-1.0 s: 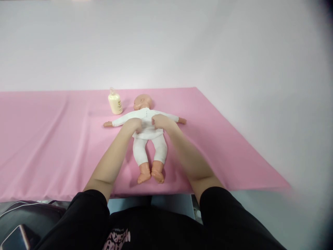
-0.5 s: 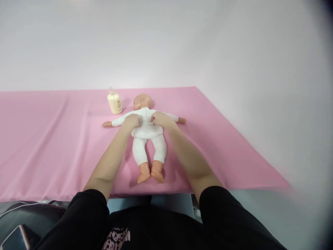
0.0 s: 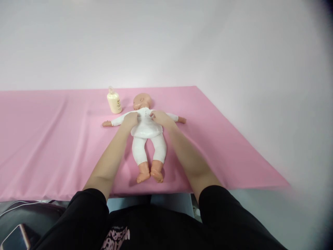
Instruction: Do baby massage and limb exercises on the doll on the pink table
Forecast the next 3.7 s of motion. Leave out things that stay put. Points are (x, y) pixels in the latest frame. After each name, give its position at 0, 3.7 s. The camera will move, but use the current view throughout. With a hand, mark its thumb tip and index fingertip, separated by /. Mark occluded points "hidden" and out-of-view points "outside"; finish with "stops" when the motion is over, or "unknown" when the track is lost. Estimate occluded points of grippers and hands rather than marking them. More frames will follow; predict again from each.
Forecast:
left hand: (136, 121)/(138, 118) (145, 118)/(143, 117)

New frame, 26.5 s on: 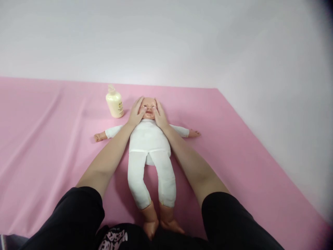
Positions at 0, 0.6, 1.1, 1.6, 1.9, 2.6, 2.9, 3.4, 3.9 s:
left hand: (144, 106)/(144, 97) (138, 103)/(141, 97) (145, 109)/(140, 100) (145, 112)/(138, 102) (147, 113)/(140, 101) (141, 108)/(139, 101) (144, 111)/(139, 102) stops
right hand: (153, 106)/(153, 97) (157, 104)/(155, 97) (158, 109)/(156, 102) (159, 109)/(157, 102) (153, 112)/(156, 101) (153, 112)/(156, 101) (157, 110)/(156, 101) (150, 115)/(156, 101) (151, 114)/(156, 101)

